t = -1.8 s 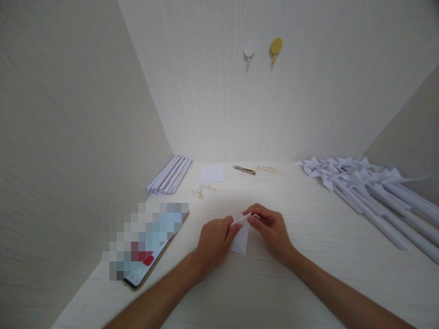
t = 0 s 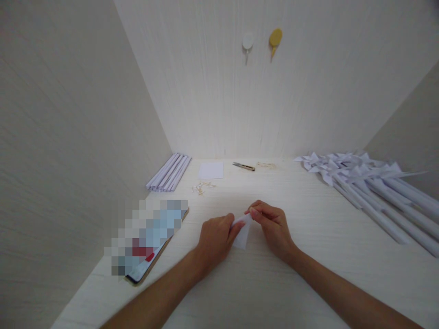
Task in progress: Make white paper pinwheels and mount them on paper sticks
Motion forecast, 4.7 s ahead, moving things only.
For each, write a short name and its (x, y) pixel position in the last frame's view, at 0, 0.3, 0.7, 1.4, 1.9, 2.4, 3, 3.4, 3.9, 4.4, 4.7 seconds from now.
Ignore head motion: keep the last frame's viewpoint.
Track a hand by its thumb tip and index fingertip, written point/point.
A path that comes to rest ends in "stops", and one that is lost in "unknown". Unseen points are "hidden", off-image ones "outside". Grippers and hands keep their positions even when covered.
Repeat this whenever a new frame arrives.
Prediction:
white paper square: (242, 232) (241, 234) (241, 234) (245, 220) (230, 211) (222, 211) stops
left hand: (241, 222)/(232, 229) (240, 221)/(232, 229) (240, 221)/(232, 230) (238, 215)/(233, 219) (216, 197)/(220, 194) (213, 194)/(215, 189) (212, 193)/(214, 191) stops
right hand: (250, 210)/(248, 217) (243, 214)/(242, 218) (244, 213)/(244, 222) (256, 201)/(252, 208) (248, 206)/(250, 212) (241, 217)/(243, 221) stops

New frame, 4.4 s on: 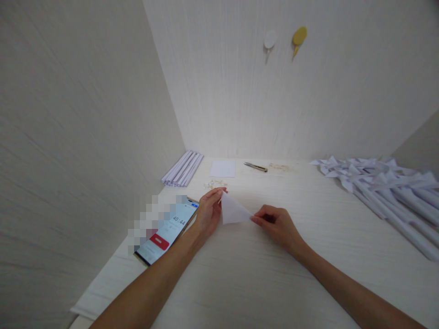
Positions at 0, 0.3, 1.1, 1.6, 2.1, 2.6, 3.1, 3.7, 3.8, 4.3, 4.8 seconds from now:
white paper square: (233, 211) (233, 211) (234, 211) (236, 211) (244, 211) (256, 211) (256, 212) (254, 212) (253, 212) (255, 213) (258, 222)
left hand: (224, 191)/(225, 190) (224, 190)/(226, 190) (227, 192)/(233, 190) (227, 191)/(233, 191) (231, 194)/(236, 194) (240, 200)/(246, 197) (236, 196)/(246, 198) (234, 195)/(243, 199) (234, 195)/(243, 199) (236, 196)/(245, 201) (251, 213)/(253, 225)
right hand: (252, 218)/(254, 223) (252, 217)/(254, 223) (252, 216)/(255, 222) (254, 212)/(246, 209) (260, 206)/(251, 204) (274, 195)/(262, 200) (274, 194)/(262, 198) (272, 195)/(261, 200) (271, 195)/(261, 200) (274, 195)/(263, 201) (268, 200)/(260, 208)

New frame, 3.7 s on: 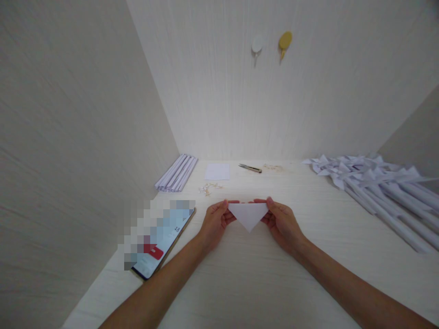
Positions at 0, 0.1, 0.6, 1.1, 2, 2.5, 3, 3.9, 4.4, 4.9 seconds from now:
white paper square: (249, 215) (248, 215) (250, 216) (254, 224) (249, 218) (234, 214) (241, 214) (254, 237) (259, 243) (261, 244)
left hand: (229, 199)/(238, 202) (228, 199)/(238, 202) (230, 200)/(240, 204) (246, 216)/(249, 228) (234, 208)/(230, 216) (227, 199)/(228, 202) (248, 218)/(244, 222) (253, 228)/(247, 240) (257, 235)/(254, 241) (260, 238)/(254, 244)
right hand: (266, 197)/(256, 202) (266, 197)/(255, 202) (268, 197)/(257, 203) (262, 202)/(255, 210) (262, 204)/(261, 218) (251, 218)/(255, 230) (252, 216)/(254, 224) (249, 218)/(257, 225) (252, 214)/(256, 223) (255, 210)/(259, 221)

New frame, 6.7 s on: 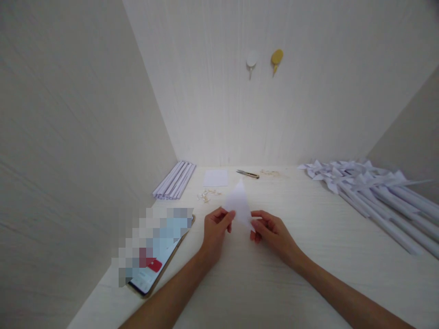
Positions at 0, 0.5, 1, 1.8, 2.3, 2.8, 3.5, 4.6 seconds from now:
white paper square: (239, 204) (238, 207) (236, 202) (229, 200) (231, 202) stops
metal thread snips: (249, 175) (246, 173) (245, 174) (259, 215) (252, 218) (249, 218) stops
left hand: (236, 213)/(233, 220) (233, 210)/(228, 210) (235, 207)/(229, 209) (232, 208)/(234, 210) (235, 209)/(237, 207) (236, 209)/(238, 209) (236, 210)/(237, 210) (231, 207)/(227, 207)
right hand: (252, 217)/(246, 217) (248, 173)/(251, 173) (246, 174)/(249, 174) (259, 206)/(251, 217) (251, 216)/(251, 229) (250, 217)/(252, 231) stops

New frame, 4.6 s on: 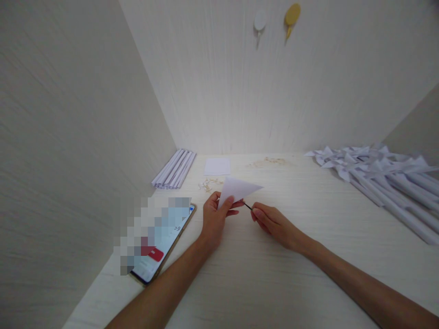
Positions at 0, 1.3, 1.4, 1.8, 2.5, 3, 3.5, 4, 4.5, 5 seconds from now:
white paper square: (237, 190) (235, 190) (236, 190) (235, 190) (235, 191) (236, 191) (235, 190) (239, 192) (247, 203) (247, 206)
metal thread snips: (252, 209) (253, 210) (253, 210) (252, 210) (253, 210) (253, 210) (252, 210) (275, 198) (280, 191) (279, 191)
left hand: (234, 196)/(230, 196) (235, 196)/(232, 195) (235, 196)/(232, 195) (234, 196)/(232, 195) (235, 197)/(232, 197) (235, 197)/(232, 198) (234, 197)/(231, 197) (237, 198)/(234, 200) (249, 207)/(246, 208) (239, 199)/(250, 205)
right hand: (253, 208)/(256, 223) (253, 208)/(256, 223) (253, 208)/(257, 223) (253, 207)/(256, 223) (253, 207)/(256, 223) (252, 208)/(257, 223) (252, 208)/(257, 223) (273, 190)/(268, 203) (266, 193)/(271, 201) (265, 194)/(268, 201)

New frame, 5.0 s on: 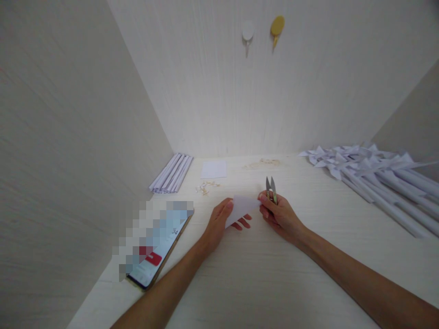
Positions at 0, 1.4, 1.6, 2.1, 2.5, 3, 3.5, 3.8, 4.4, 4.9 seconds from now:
white paper square: (241, 207) (247, 218) (246, 218) (246, 219) (246, 215) stops
left hand: (233, 201)/(245, 206) (245, 215)/(242, 208) (244, 215)/(241, 208) (245, 215)/(243, 209) (244, 212)/(244, 213) (245, 215)/(244, 215) stops

